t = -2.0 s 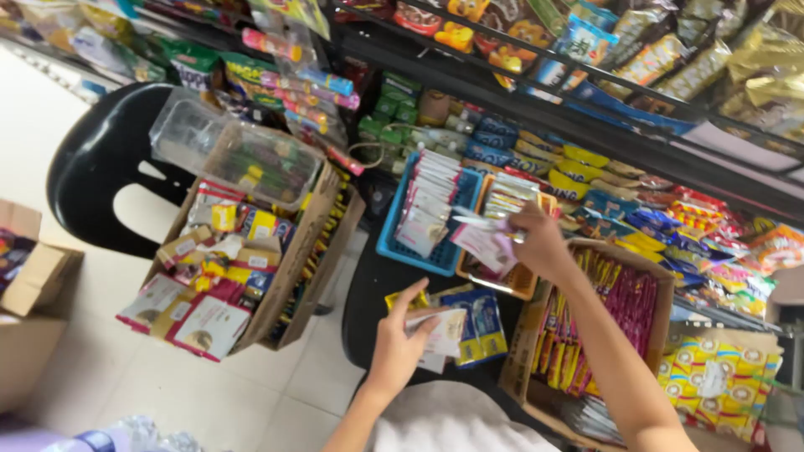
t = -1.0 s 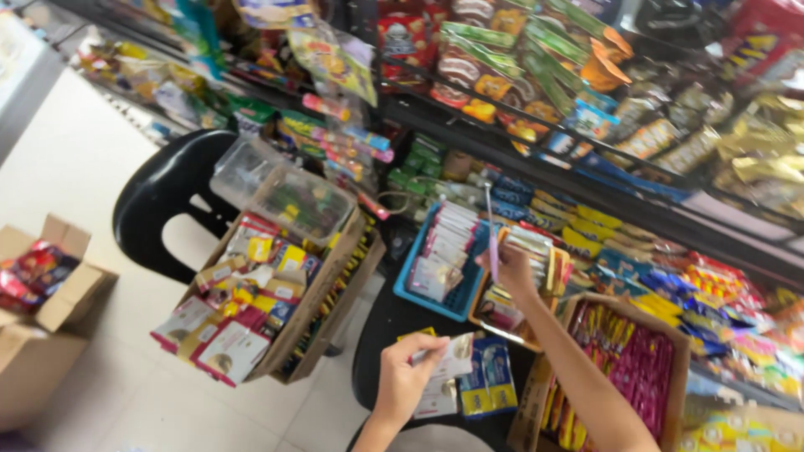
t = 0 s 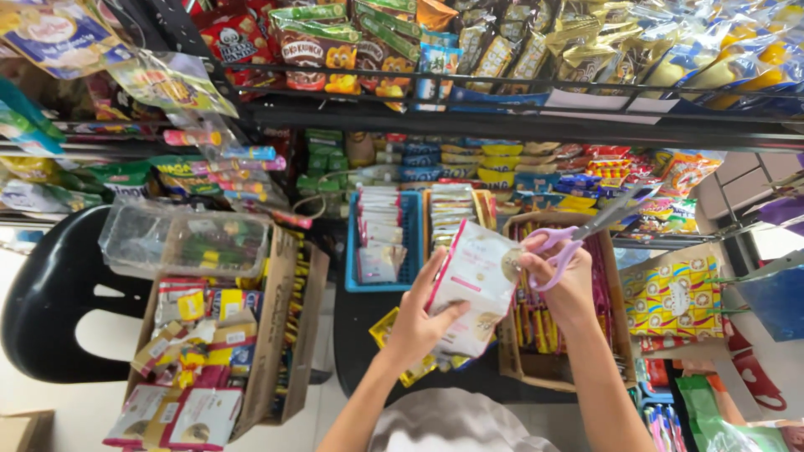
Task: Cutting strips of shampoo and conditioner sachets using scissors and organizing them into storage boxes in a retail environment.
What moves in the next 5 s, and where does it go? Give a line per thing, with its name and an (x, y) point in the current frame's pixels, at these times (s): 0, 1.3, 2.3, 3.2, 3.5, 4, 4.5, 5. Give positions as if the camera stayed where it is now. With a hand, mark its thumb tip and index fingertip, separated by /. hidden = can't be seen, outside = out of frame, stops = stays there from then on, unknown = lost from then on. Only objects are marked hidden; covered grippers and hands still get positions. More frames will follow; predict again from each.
purple-handled scissors: (575, 237) (566, 316) (558, 315) (556, 321) (556, 324) (552, 330) (552, 337) (557, 341)
strip of white and pink Dove sachets: (475, 286) (492, 240) (493, 252) (505, 266) (507, 270) (508, 280) (508, 294) (510, 298)
left hand: (467, 306)/(445, 250) (479, 307)/(486, 189) (472, 321)/(498, 199) (480, 330)/(516, 213) (480, 332)/(520, 219) (481, 342)/(524, 230) (492, 330)/(524, 249) (493, 333)/(526, 254)
right hand: (521, 259)/(530, 252) (594, 371)/(581, 348) (575, 370)/(589, 344) (572, 378)/(591, 351) (567, 382)/(579, 358) (562, 383)/(580, 358) (568, 384)/(570, 368) (566, 384)/(562, 358)

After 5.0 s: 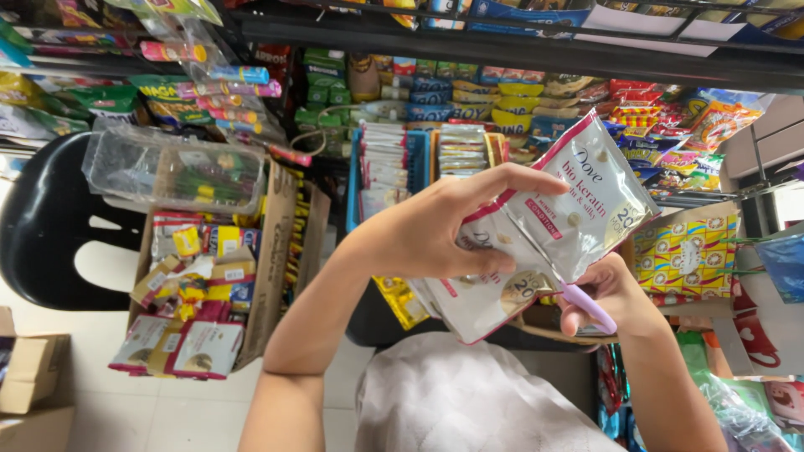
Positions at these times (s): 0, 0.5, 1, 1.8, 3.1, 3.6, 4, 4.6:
purple-handled scissors: (565, 288) (570, 286) (573, 290) (525, 172) (489, 231) (608, 162) (576, 258) (573, 273)
strip of white and pink Dove sachets: (530, 239) (516, 261) (490, 291) (464, 277) (444, 248) (499, 224) (469, 187) (506, 197)
single white and pink Dove sachet: hidden hidden (560, 232) (481, 232) (377, 201) stops
left hand: (506, 276)/(555, 189) (521, 283)/(569, 217) (521, 284)/(564, 224) (463, 269)/(490, 251) (436, 238)/(435, 227) (477, 248)/(480, 230) (442, 206)/(432, 182) (470, 220)/(462, 150)
right hand: (571, 330)/(568, 304) (565, 300)/(550, 239) (574, 320)/(552, 239) (510, 221)/(497, 208) (473, 254)/(468, 229) (551, 191)/(565, 186) (610, 292)/(589, 289) (603, 330)/(588, 310)

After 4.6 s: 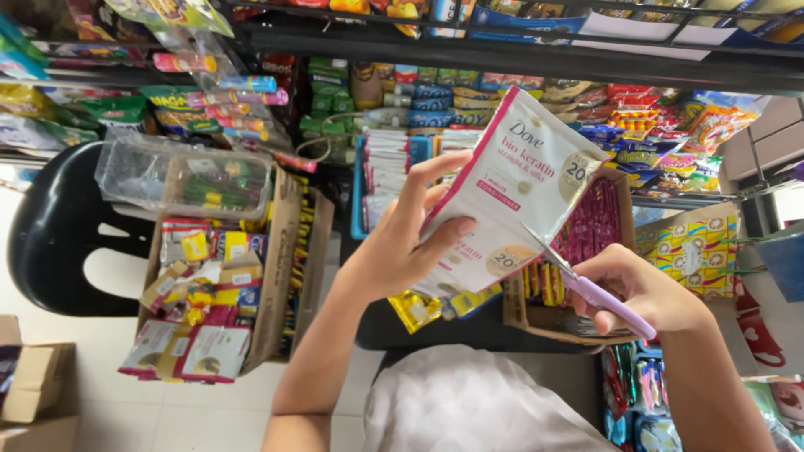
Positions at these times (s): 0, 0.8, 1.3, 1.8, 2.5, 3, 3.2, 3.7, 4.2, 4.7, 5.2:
purple-handled scissors: (573, 277) (558, 267) (557, 269) (552, 269) (555, 282) (552, 281) (551, 282) (548, 284) (545, 288) (540, 285) (534, 282)
strip of white and pink Dove sachets: (505, 203) (489, 193) (499, 197) (500, 210) (510, 231) (507, 231) (507, 234) (506, 246) (502, 261) (496, 274) (464, 290)
single white and pink Dove sachet: hidden hidden hidden hidden hidden hidden hidden hidden hidden (542, 218) (515, 214)
left hand: (471, 226)/(463, 159) (459, 223)/(447, 151) (466, 222)/(453, 156) (471, 236)/(468, 163) (487, 251)/(485, 183) (487, 254)/(489, 182) (489, 257)/(489, 191) (492, 265)/(497, 194) (494, 274)/(523, 218) (494, 273)/(515, 222) (472, 261)/(479, 216)
right hand: (602, 333)/(589, 314) (576, 318)/(590, 302) (573, 319)/(594, 305) (569, 320)/(583, 307) (565, 327)/(568, 311) (554, 325)/(572, 307) (548, 322)/(559, 311) (551, 327)/(534, 301) (557, 330)/(531, 299) (539, 315)/(521, 279) (556, 325)/(536, 291)

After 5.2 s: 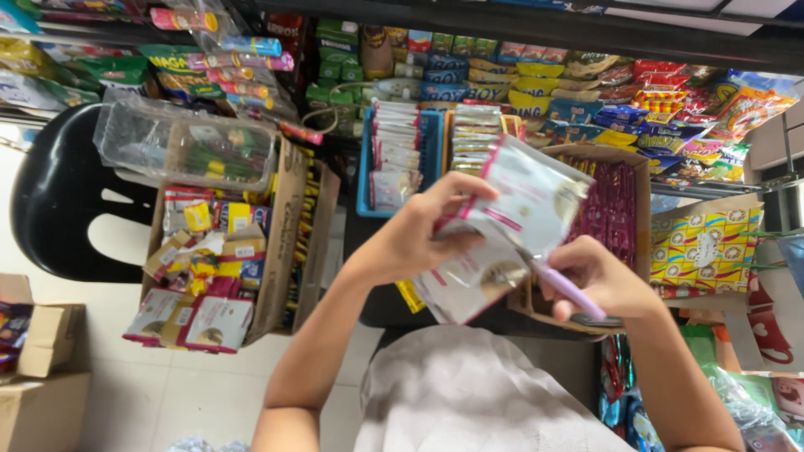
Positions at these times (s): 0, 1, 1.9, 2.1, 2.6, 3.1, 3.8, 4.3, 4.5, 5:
purple-handled scissors: (540, 267) (378, 167) (529, 202) (581, 198) (687, 142) (608, 239) (592, 241) stops
strip of white and pink Dove sachets: (471, 274) (347, 296) (472, 229) (512, 217) (545, 199) (515, 121) (522, 150) (529, 156) stops
single white and pink Dove sachet: (533, 196) (381, 189) (404, 174) stops
left hand: (481, 244)/(492, 197) (329, 285)/(330, 274) (465, 207)/(466, 199) (507, 232)/(491, 171) (519, 231)/(532, 193) (499, 194)/(495, 91) (509, 218)/(539, 98) (509, 222)/(544, 102) (505, 220)/(539, 100) (503, 225)/(539, 105)
right hand: (560, 313)/(541, 276) (394, 172)/(390, 165) (504, 212)/(506, 197) (553, 205)/(556, 191) (648, 181)/(629, 165) (639, 292)/(618, 275) (612, 298)/(610, 279) (624, 304)/(604, 282) (622, 306)/(604, 282) (612, 304)/(607, 285)

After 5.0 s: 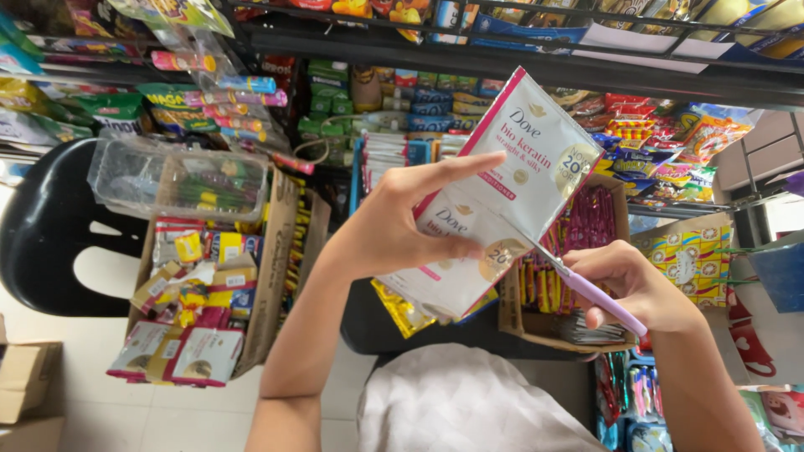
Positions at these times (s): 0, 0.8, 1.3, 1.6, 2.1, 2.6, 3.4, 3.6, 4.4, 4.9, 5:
purple-handled scissors: (568, 274) (558, 275) (554, 274) (554, 281) (556, 285) (555, 290) (561, 296) (560, 296) (510, 190) (376, 204) (371, 210)
strip of white and pink Dove sachets: (492, 198) (503, 214) (504, 217) (510, 232) (515, 241) (506, 264) (488, 305) (488, 306) (431, 308) (283, 335) (273, 345)
single white and pink Dove sachet: hidden hidden hidden hidden hidden hidden (559, 264) (568, 262) (451, 248) (365, 224) (364, 227)
left hand: (478, 259)/(501, 154) (489, 273)/(519, 174) (492, 276)/(521, 177) (488, 270)/(528, 194) (496, 279)/(536, 202) (507, 286)/(536, 217) (513, 297)/(541, 238) (515, 295)/(542, 239) (436, 290)/(452, 259) (265, 336)/(259, 329) (253, 349)/(246, 344)
right hand: (587, 328)/(584, 310) (577, 328)/(583, 313) (568, 329)/(580, 309) (569, 331)/(573, 312) (567, 334)/(582, 317) (573, 330)/(562, 304) (573, 332)/(550, 282) (567, 334)/(548, 281) (487, 244)/(491, 222) (388, 208)/(386, 198) (382, 217)/(378, 205)

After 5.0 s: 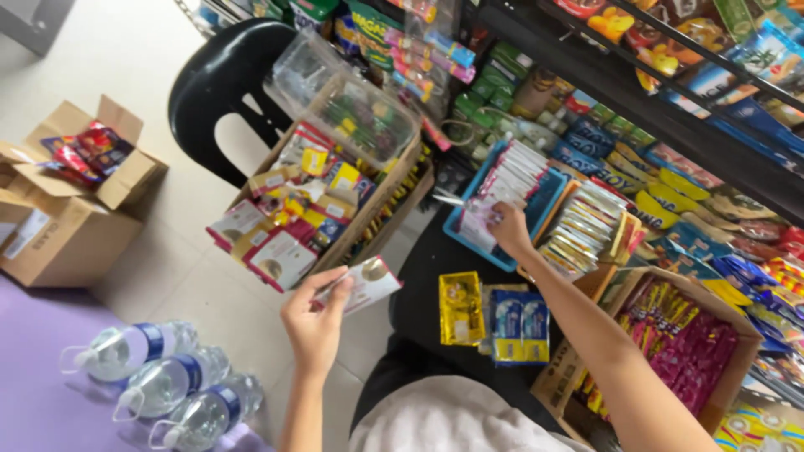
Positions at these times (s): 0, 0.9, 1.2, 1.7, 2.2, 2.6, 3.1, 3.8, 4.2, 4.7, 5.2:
purple-handled scissors: (484, 211) (698, 349) outside (738, 409) (727, 447) (720, 442) (708, 439) (689, 428) (686, 428) (679, 426) (672, 425)
strip of white and pink Dove sachets: (362, 285) (608, 309) (684, 349) (748, 275) (750, 323) (746, 327) (743, 335) (731, 335) (728, 350) (730, 354) (722, 369)
single white and pink Dove sachet: (479, 226) (580, 241) (580, 241) (580, 241) hidden hidden hidden hidden hidden hidden hidden
left hand: (346, 279)/(342, 271) (618, 300)/(633, 253) (639, 361)/(657, 353) (670, 318)/(739, 257) (651, 351)/(767, 311) (652, 358)/(766, 319) (642, 360)/(750, 326) (639, 360)/(739, 326) (641, 377)/(740, 347) (637, 377)/(741, 348) (629, 385)/(743, 369)
right hand: (490, 222)/(494, 210) (631, 321)/(663, 332) (747, 359)/(786, 375) outside/(708, 447) outside outside outside outside outside outside outside

